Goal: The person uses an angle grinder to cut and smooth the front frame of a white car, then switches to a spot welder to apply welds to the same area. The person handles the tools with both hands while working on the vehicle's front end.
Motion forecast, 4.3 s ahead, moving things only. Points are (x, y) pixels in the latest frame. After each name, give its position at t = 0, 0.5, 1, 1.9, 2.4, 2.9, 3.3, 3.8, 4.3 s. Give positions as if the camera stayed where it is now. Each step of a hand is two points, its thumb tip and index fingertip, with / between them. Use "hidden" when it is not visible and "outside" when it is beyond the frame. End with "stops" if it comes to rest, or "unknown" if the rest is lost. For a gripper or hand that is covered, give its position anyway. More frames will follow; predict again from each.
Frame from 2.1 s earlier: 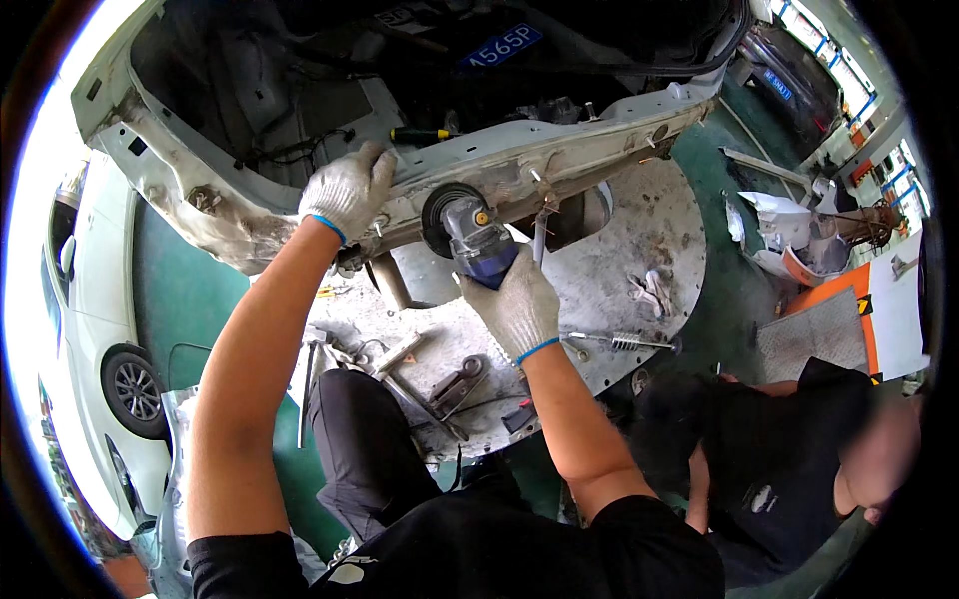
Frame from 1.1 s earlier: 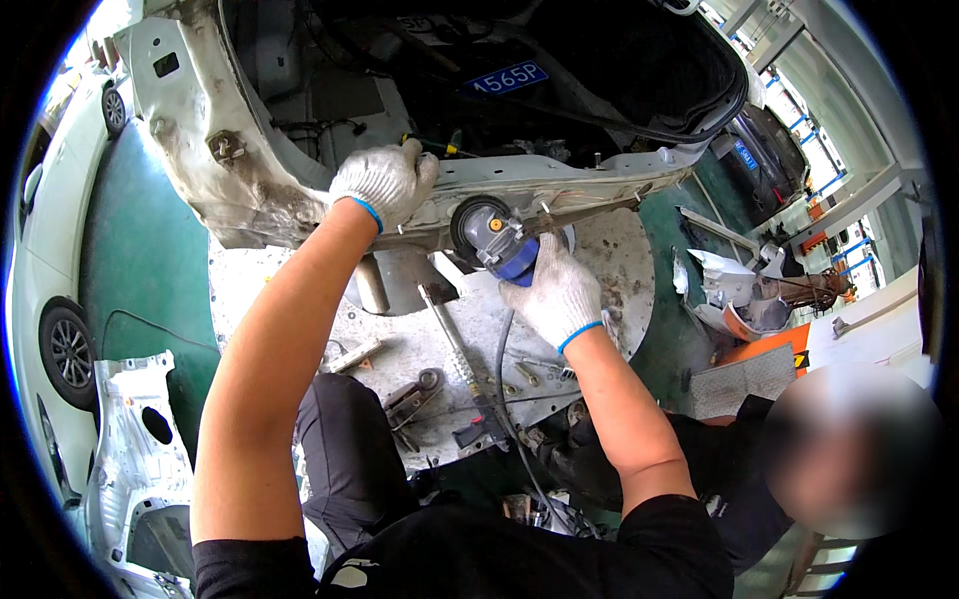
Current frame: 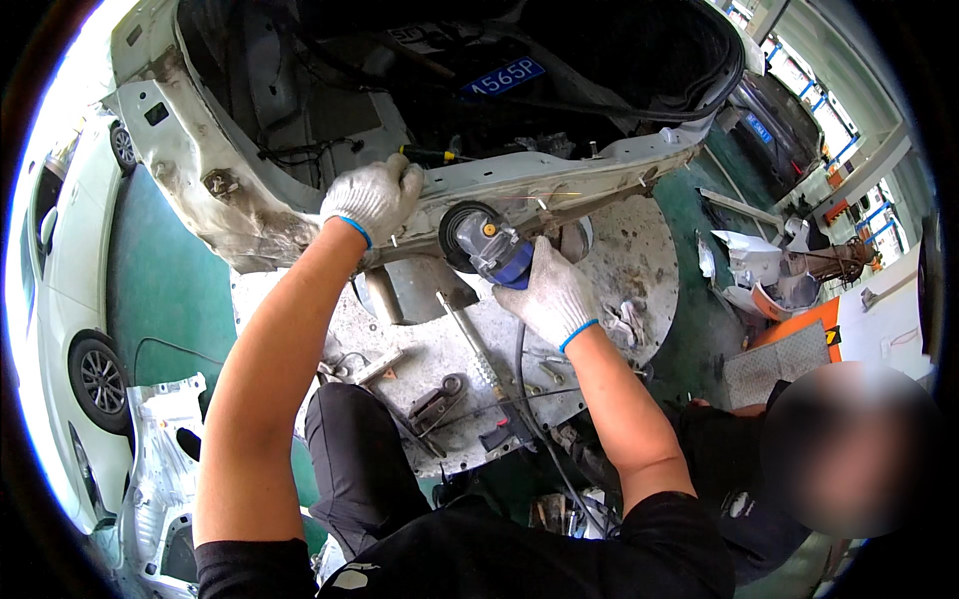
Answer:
blue angle grinder: (506, 261) (499, 263) (483, 269) (503, 288) (485, 293) (455, 298) (454, 302) (472, 359) (476, 395)
left hand: (417, 172)/(402, 169) (412, 172)/(399, 167) (413, 171)/(397, 169) (415, 174)/(399, 167) (398, 179)/(394, 164) (356, 170)/(366, 158) (477, 330)/(463, 316) (500, 374)/(485, 381) (509, 417)/(477, 427)
right hand: (505, 288)/(538, 256) (492, 292)/(529, 259) (485, 296)/(514, 260) (494, 313)/(525, 294) (465, 306)/(495, 287) (440, 312)/(475, 288) (429, 319)/(464, 290) (488, 356)/(464, 362) (468, 398)/(467, 393)

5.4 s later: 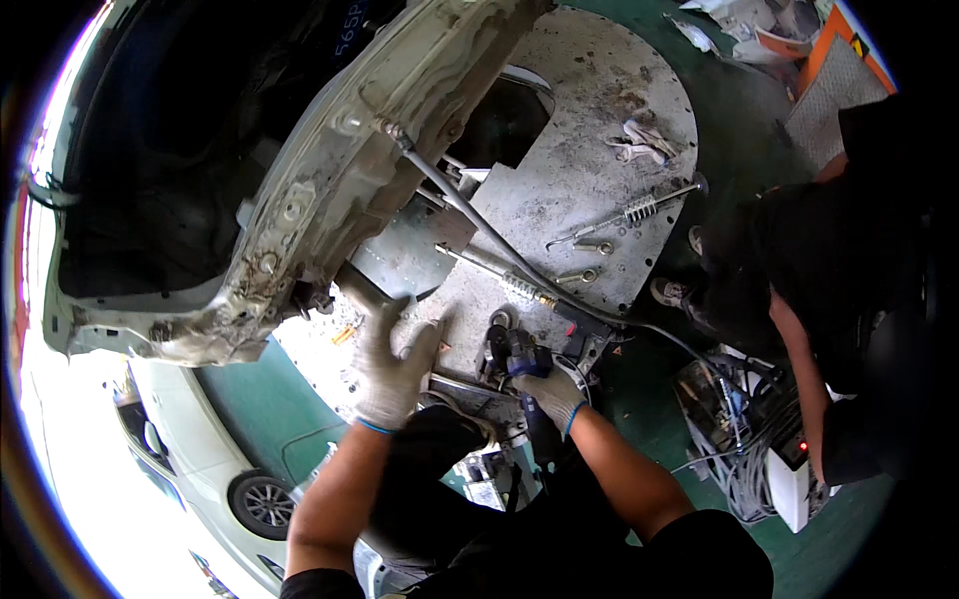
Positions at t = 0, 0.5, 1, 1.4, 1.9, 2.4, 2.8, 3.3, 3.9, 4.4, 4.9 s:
blue angle grinder: (527, 364) (532, 368) (546, 366) (523, 216) (471, 118) (488, 89) (490, 77) (460, 104) (465, 100) (447, 96) (444, 98)
left hand: (427, 332)/(404, 299) (411, 84)/(416, 52) (362, 126)/(367, 107) (295, 141)/(288, 136) (308, 143)/(296, 137) (311, 146)/(296, 139) (310, 142)/(294, 136) stops
right hand: (516, 381)/(519, 376) (520, 383)/(522, 377) (534, 378)/(537, 366) (508, 236)/(531, 214) (456, 143)/(490, 121) (473, 110)/(509, 92) (477, 97)/(509, 82) (450, 136)/(477, 110) (465, 126)/(488, 102) (452, 129)/(471, 89) (445, 131)/(465, 88)

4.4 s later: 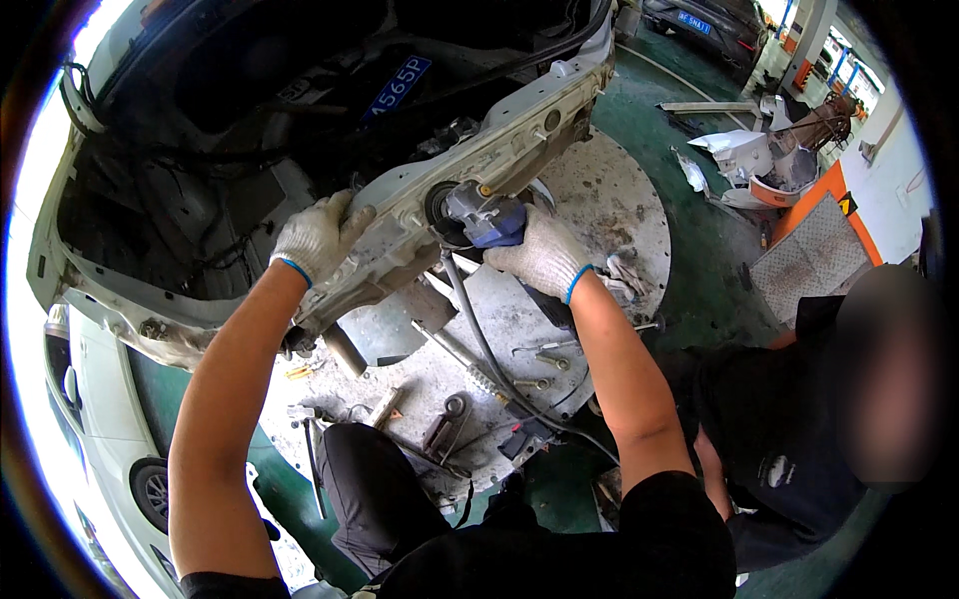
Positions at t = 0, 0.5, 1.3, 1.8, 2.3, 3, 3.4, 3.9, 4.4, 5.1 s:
blue angle grinder: (496, 223) (493, 224) (498, 221) (504, 219) (521, 235) (515, 235) (486, 221) (479, 218) (489, 218) (495, 213)
right hand: (494, 257)/(514, 221) (488, 257)/(510, 217) (495, 253)/(517, 214) (503, 249)/(520, 223) (508, 252)/(513, 249) (503, 265)/(514, 256) (487, 261)/(500, 238) (484, 256)/(497, 229) stops

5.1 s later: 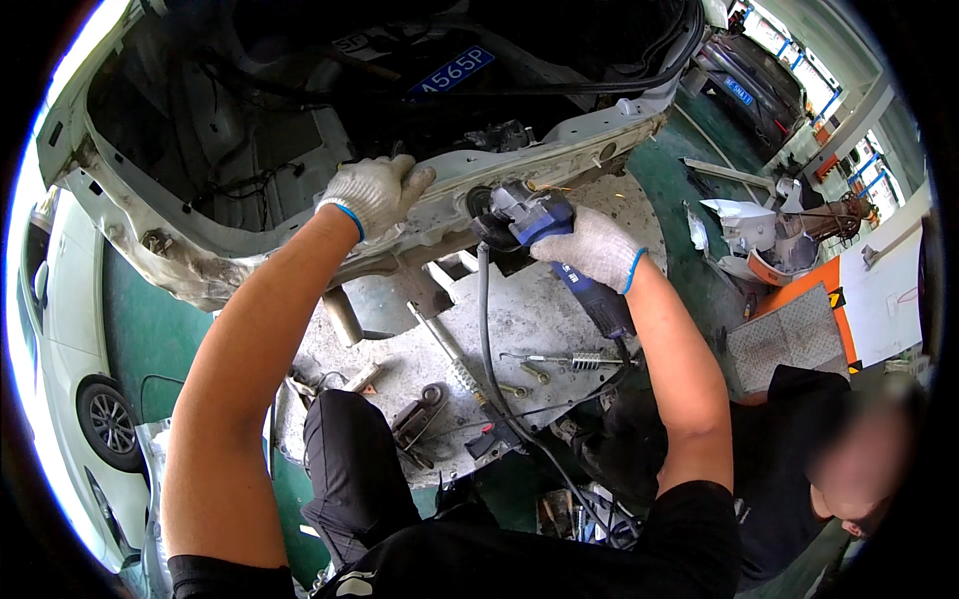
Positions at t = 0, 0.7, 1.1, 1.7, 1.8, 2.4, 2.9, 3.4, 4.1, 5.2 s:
blue angle grinder: (545, 222) (548, 223) (562, 228) (459, 324) (441, 312) (437, 286) (447, 283) (438, 282) (442, 285) (431, 346)
left hand: (426, 173)/(404, 165) (428, 174)/(403, 168) (426, 172)/(404, 164) (413, 168)/(398, 160) (406, 164)/(394, 157) (400, 163)/(396, 153) (403, 163)/(400, 154) (402, 164)/(397, 155) (406, 165)/(401, 161) (402, 162)/(402, 143)
right hand: (540, 254)/(547, 234) (544, 252)/(552, 245) (554, 250)/(560, 250) (444, 333)/(445, 325) (425, 315)/(430, 307) (419, 291)/(426, 286) (424, 291)/(434, 288) (416, 293)/(430, 287) (419, 287)/(436, 282) (418, 347)/(424, 344)

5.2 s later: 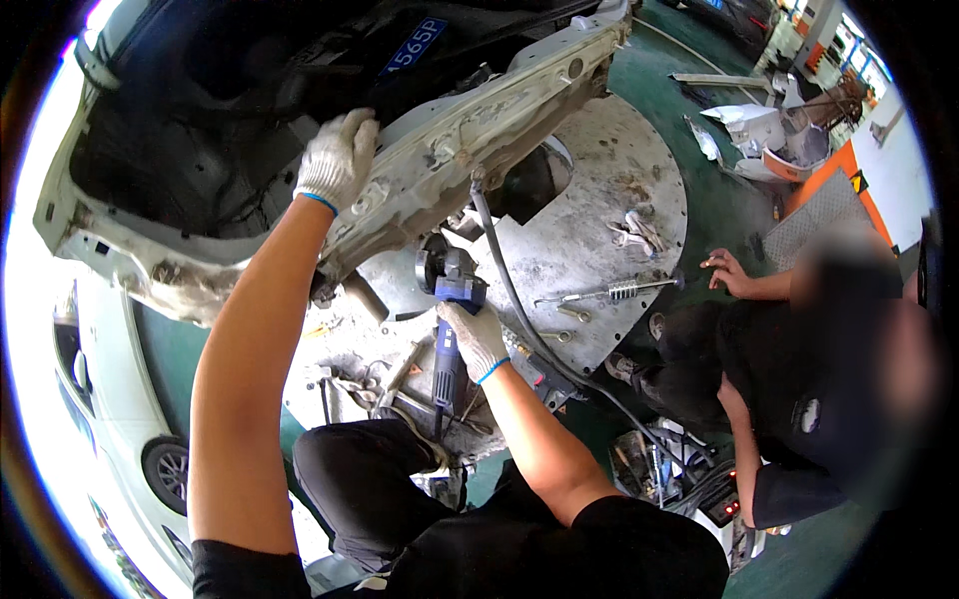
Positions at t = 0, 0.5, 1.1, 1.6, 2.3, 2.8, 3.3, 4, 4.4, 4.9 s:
blue angle grinder: (456, 302) (478, 388) (477, 405) (475, 385) (379, 287) (380, 278) (432, 333) (378, 385) (311, 385) (325, 375)
left hand: (372, 129)/(370, 113) (497, 473)/(474, 410) (507, 473)/(498, 427) (517, 463)/(485, 413) (438, 333)/(374, 301) (431, 327)/(378, 293) (478, 375)/(424, 345) (377, 370)/(381, 380) (276, 369)/(311, 377) (285, 362)/(318, 368)
right hand: (442, 306)/(448, 303) (480, 374)/(474, 382) (499, 384)/(490, 394) (495, 374)/(493, 385) (380, 302)/(389, 285) (384, 293)/(391, 280) (448, 330)/(444, 332) (451, 496)/(450, 492) (444, 316)/(463, 266) (374, 248)/(404, 196)

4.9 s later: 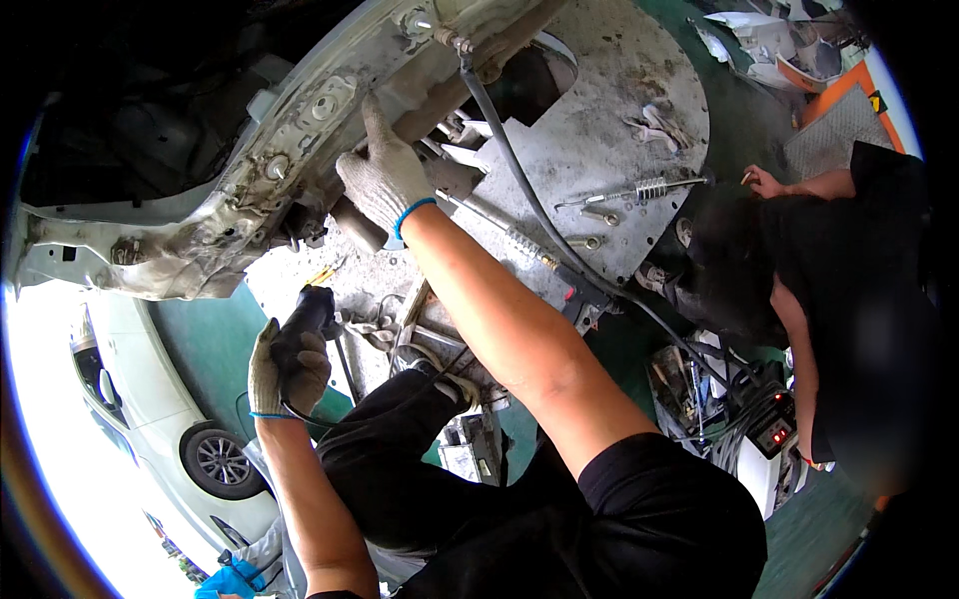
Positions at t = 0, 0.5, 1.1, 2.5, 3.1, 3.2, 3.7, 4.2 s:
blue angle grinder: (304, 326) (303, 310) (270, 319) (299, 331) (305, 337) stops
spot welder gun with slide hammer: (526, 244) (526, 244) (526, 244) (526, 244) (528, 244) (527, 247) (528, 272) (526, 310)
left hand: (271, 320)/(311, 319) (276, 301)/(315, 303) (258, 299)/(287, 297) (323, 361)/(314, 363) (390, 451)/(384, 455) (387, 470)/(383, 474) (270, 382)/(275, 372) (420, 246)/(466, 265)
right hand: (349, 163)/(377, 98) (352, 162)/(378, 91) (405, 366)/(407, 340) (570, 371)/(578, 366) (571, 313)/(581, 317) (565, 312)/(580, 317) (570, 329)/(577, 336) (620, 380)/(616, 370)

